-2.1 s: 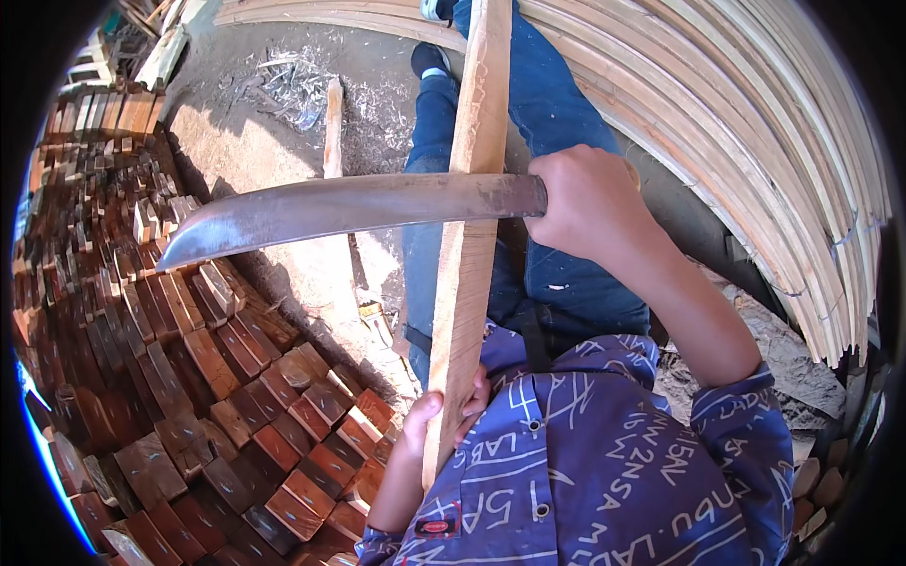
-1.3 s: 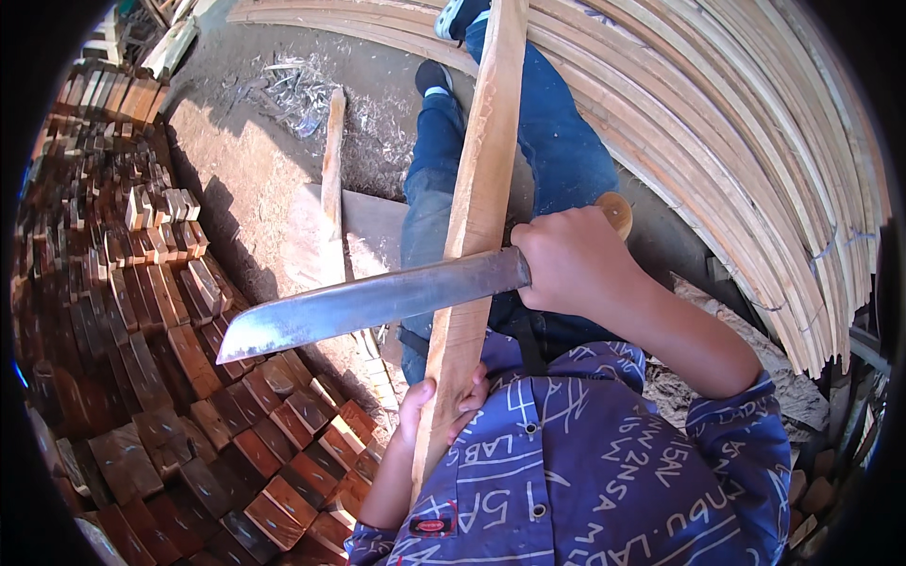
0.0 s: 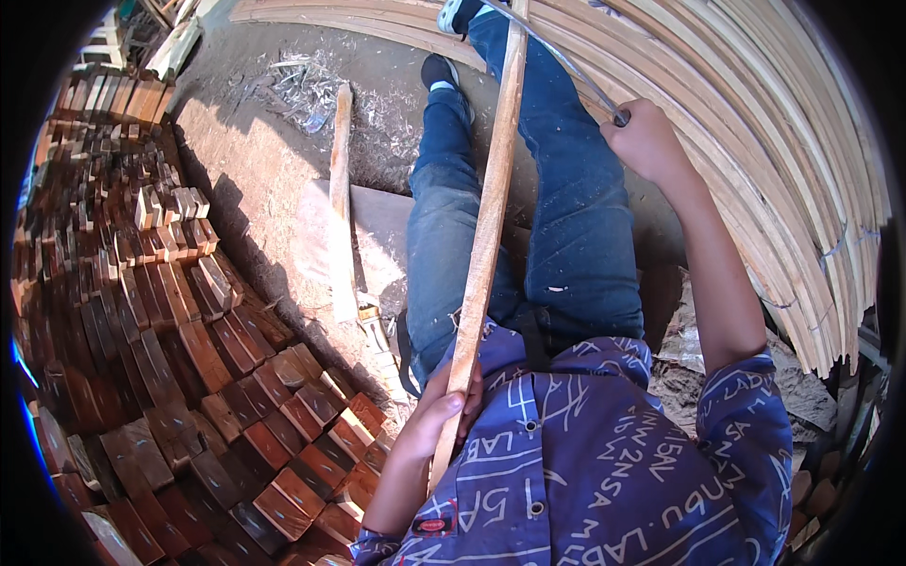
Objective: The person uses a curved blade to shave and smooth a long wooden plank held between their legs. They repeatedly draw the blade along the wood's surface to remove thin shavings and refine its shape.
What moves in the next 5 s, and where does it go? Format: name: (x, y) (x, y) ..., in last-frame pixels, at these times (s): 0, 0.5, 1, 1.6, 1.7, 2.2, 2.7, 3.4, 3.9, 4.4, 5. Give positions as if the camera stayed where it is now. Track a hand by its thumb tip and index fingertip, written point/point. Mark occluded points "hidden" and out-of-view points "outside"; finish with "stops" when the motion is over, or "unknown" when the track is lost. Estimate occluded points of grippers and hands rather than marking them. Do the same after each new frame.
long steel machete with wooden handle: (566, 61) (438, 285) (448, 279) (445, 246) (438, 282) (458, 270) (436, 237) (398, 344) (450, 302) (408, 282) (434, 288)
long pale wooden plank: (488, 233) (489, 231) (494, 235) (493, 224) (485, 242) (484, 234) (485, 224) (490, 253) (495, 252) (495, 245) (499, 235)
left hand: (453, 393)/(480, 378) (481, 389)/(458, 357) (489, 389)/(458, 360) (481, 390)/(457, 359) (486, 387)/(447, 362) (471, 393)/(439, 354) (418, 364)/(457, 338) (477, 406)/(488, 366) (474, 419)/(489, 368) (475, 413)/(490, 362) (473, 416)/(483, 352)
right hand: (606, 125)/(616, 122) (569, 275)/(576, 258) (575, 298)/(586, 285) (580, 285)/(587, 271) (572, 290)/(578, 277) (580, 278)/(587, 267) (548, 297)/(564, 295) (530, 343)/(542, 322) (583, 274)/(590, 253) (551, 299)/(561, 286) (568, 262)/(573, 242)

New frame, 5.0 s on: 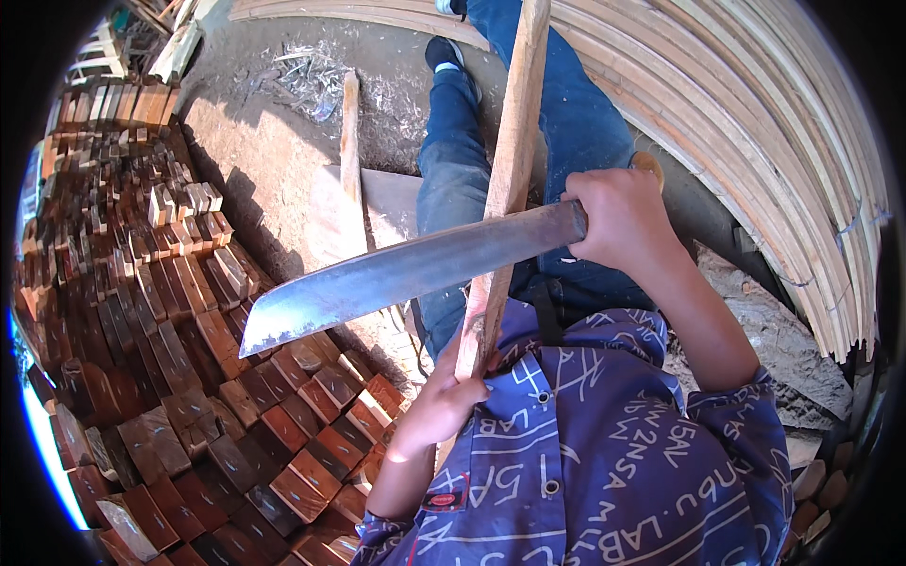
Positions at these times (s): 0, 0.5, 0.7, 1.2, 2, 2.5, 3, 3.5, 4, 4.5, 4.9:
long steel machete with wooden handle: (442, 260) (418, 292) (448, 277) (491, 121) (440, 188) (507, 65) (478, 114) (511, 81) (515, 82) (425, 258) (517, 91)
long pale wooden plank: (505, 205) (491, 227) (503, 218) (503, 218) (495, 228) (512, 195) (498, 204) (505, 198) (498, 186) (501, 181) (510, 185)
left hand: (483, 390)/(493, 325) (477, 389)/(492, 327) (482, 388)/(493, 317) (482, 384)/(498, 320) (470, 386)/(478, 316) (471, 397)/(490, 332) (457, 413)/(476, 361) (453, 410)/(480, 345) (445, 396)/(478, 334) (443, 395)/(477, 342) (456, 387)/(486, 341)
right hand: (576, 231)/(581, 210) (548, 286)/(559, 265) (576, 248)/(583, 228) (604, 211)/(612, 201) (571, 220)/(579, 208) (622, 126)/(631, 122) (606, 140)/(611, 128) (601, 164)/(614, 165) (547, 199)/(566, 198) (542, 256)/(551, 244) (629, 141)/(633, 131)

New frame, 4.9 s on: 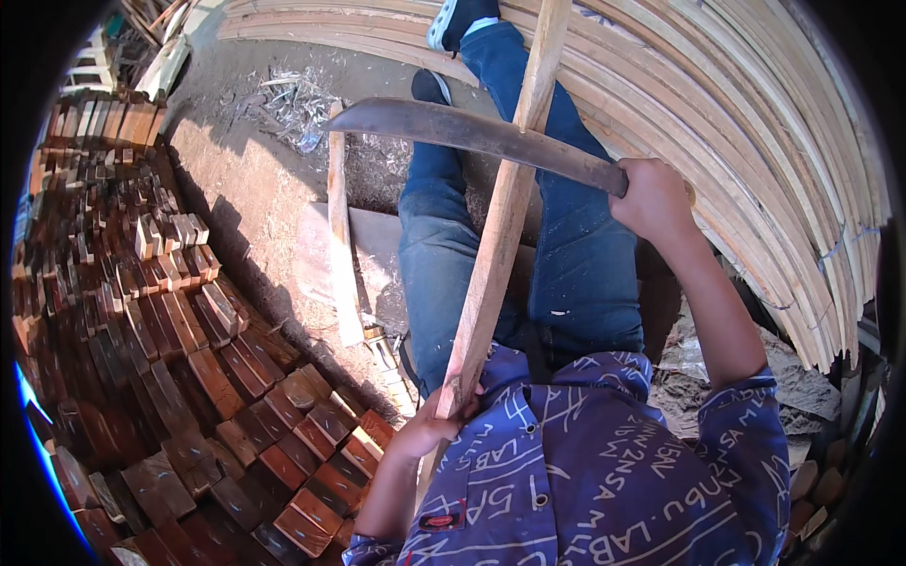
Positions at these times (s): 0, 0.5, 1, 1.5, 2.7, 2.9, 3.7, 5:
long steel machete with wooden handle: (507, 141) (519, 126) (447, 350) (510, 110) (444, 300) (466, 279) (527, 125) (469, 293)
long pale wooden plank: (500, 238) (497, 240) (492, 245) (499, 242) (494, 237) (494, 217) (501, 222) (524, 255)
left hand: (455, 435)/(480, 389) (455, 436)/(481, 389) (474, 433)/(481, 385) (467, 430)/(487, 382) (456, 428)/(484, 378) (456, 433)/(481, 384) (467, 416)/(486, 374) (501, 408)/(466, 374)
right hand: (618, 193)/(622, 181) (539, 251)/(550, 249) (559, 343)/(562, 324) (624, 166)/(629, 154) (561, 302)/(565, 288) (568, 239)/(571, 223) (542, 238)/(556, 237) (588, 342)/(593, 323)

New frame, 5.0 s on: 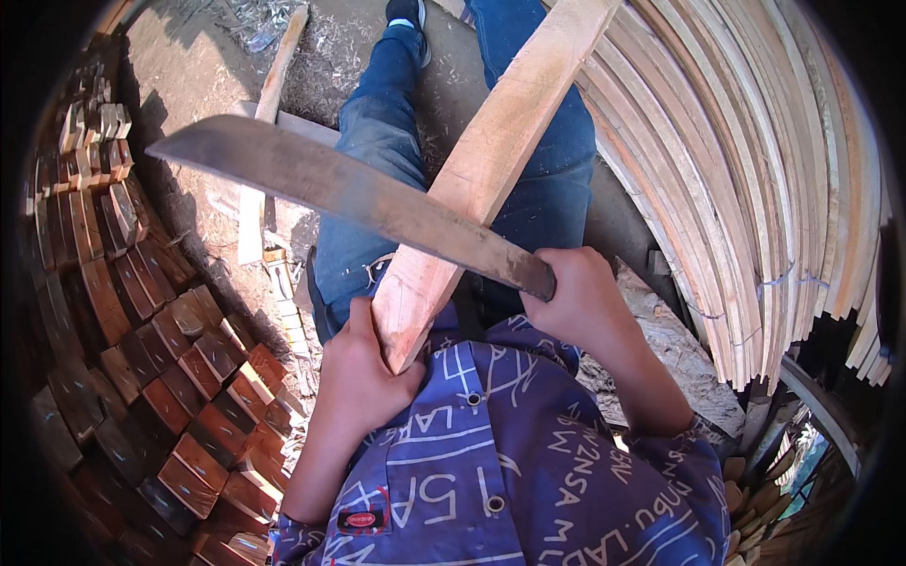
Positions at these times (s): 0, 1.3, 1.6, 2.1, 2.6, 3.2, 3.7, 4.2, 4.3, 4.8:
long steel machete with wooden handle: (396, 212) (406, 237) (402, 202) (553, 109) (581, 108) (585, 101) (588, 104) (536, 108) (551, 106) (586, 111)
long pale wooden plank: (471, 181) (471, 191) (469, 197) (469, 191) (468, 196) (457, 196) (457, 195) (458, 194) (452, 200) (450, 199)
left hand: (412, 357)/(375, 309) (421, 347)/(381, 316) (425, 350)/(378, 318) (425, 344)/(382, 312) (429, 344)/(380, 316) (425, 338)/(378, 309) (420, 335)/(375, 308) (415, 340)/(370, 313) stops
right hand: (527, 296)/(534, 277) (521, 315)/(533, 299) (487, 337)/(505, 332) (534, 219)/(555, 227) (572, 197)/(585, 185) (589, 182)/(595, 166) (573, 184)/(583, 170) (577, 201)/(583, 180) (580, 194)/(585, 174) (565, 203)/(572, 192)

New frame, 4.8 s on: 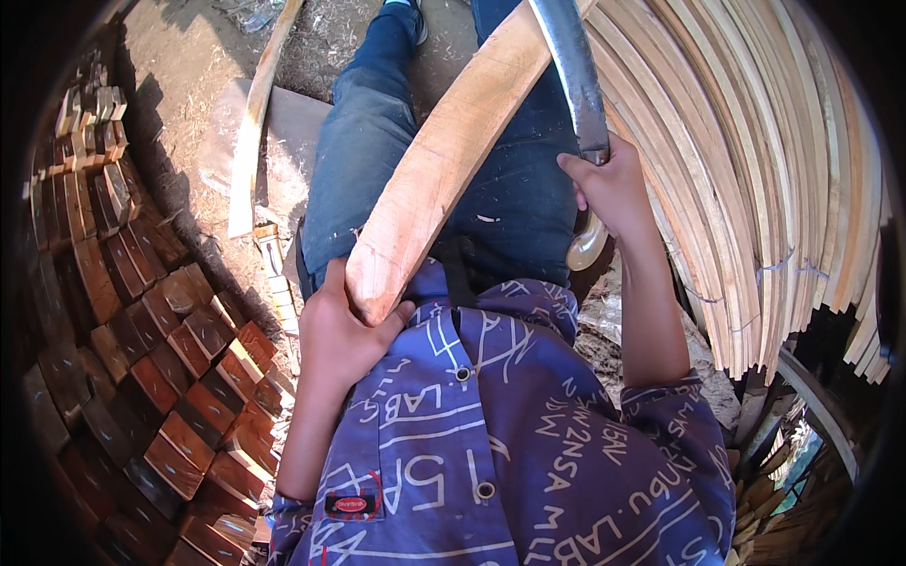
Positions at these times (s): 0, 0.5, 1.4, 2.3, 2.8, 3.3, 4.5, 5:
long steel machete with wooden handle: (580, 78) (532, 82) (504, 92) (501, 125) (480, 126) (514, 102) (387, 161) (375, 175)
long pale wooden plank: (440, 163) (444, 154) (438, 156) (437, 158) (428, 166) (442, 157) (457, 130) (458, 142)
left hand: (399, 307)/(357, 285) (399, 309)/(358, 283) (405, 301)/(358, 278) (405, 295)/(357, 275) (403, 287)/(358, 264) (416, 279)/(378, 247) (413, 289)/(376, 248) (427, 289)/(379, 262)
right hand: (559, 169)/(566, 159) (561, 190)/(567, 169) (561, 205)/(570, 180) (565, 227)/(572, 199) (544, 228)/(552, 203) (522, 206)/(534, 182) (523, 219)/(534, 186) (521, 223)/(535, 204)

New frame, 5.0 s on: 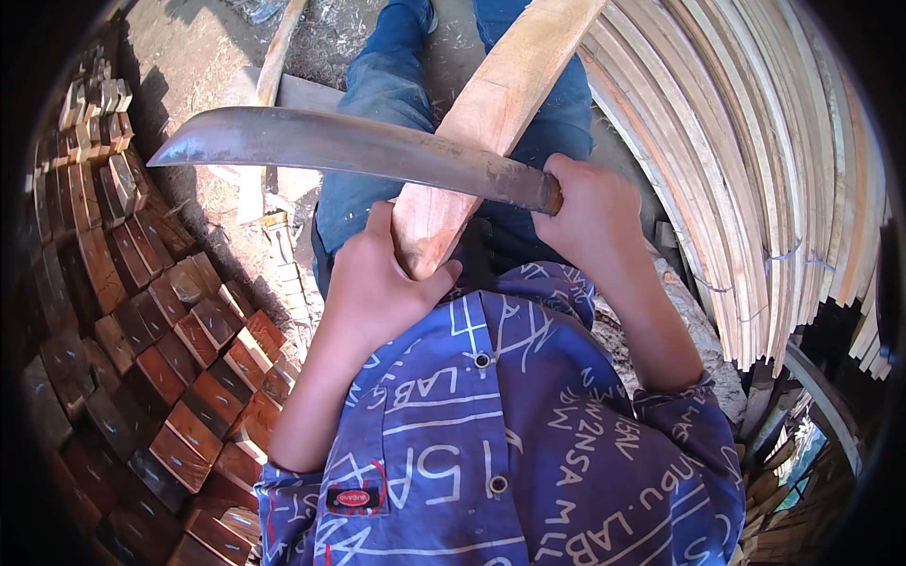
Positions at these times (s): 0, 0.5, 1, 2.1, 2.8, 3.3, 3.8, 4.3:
long steel machete with wooden handle: (396, 153) (565, 61) (390, 123) (393, 132) (644, 65) (404, 137) (581, 62) (441, 118)
long pale wooden plank: (481, 120) (471, 135) (479, 109) (476, 109) (464, 141) (481, 102) (461, 145) (460, 145)
left hand: (449, 266)/(399, 239) (440, 271)/(397, 240) (439, 259)/(393, 229) (421, 269)/(382, 237) (414, 282)/(377, 248) (431, 263)/(389, 237) (419, 276)/(399, 231) (423, 271)/(381, 241)
right hand: (543, 203)/(557, 183) (640, 154)/(652, 155) (534, 172)/(547, 167) (532, 177)/(546, 169) (657, 141)/(666, 148) (549, 150)/(559, 138) (599, 130)/(607, 138) (586, 153)/(596, 141)

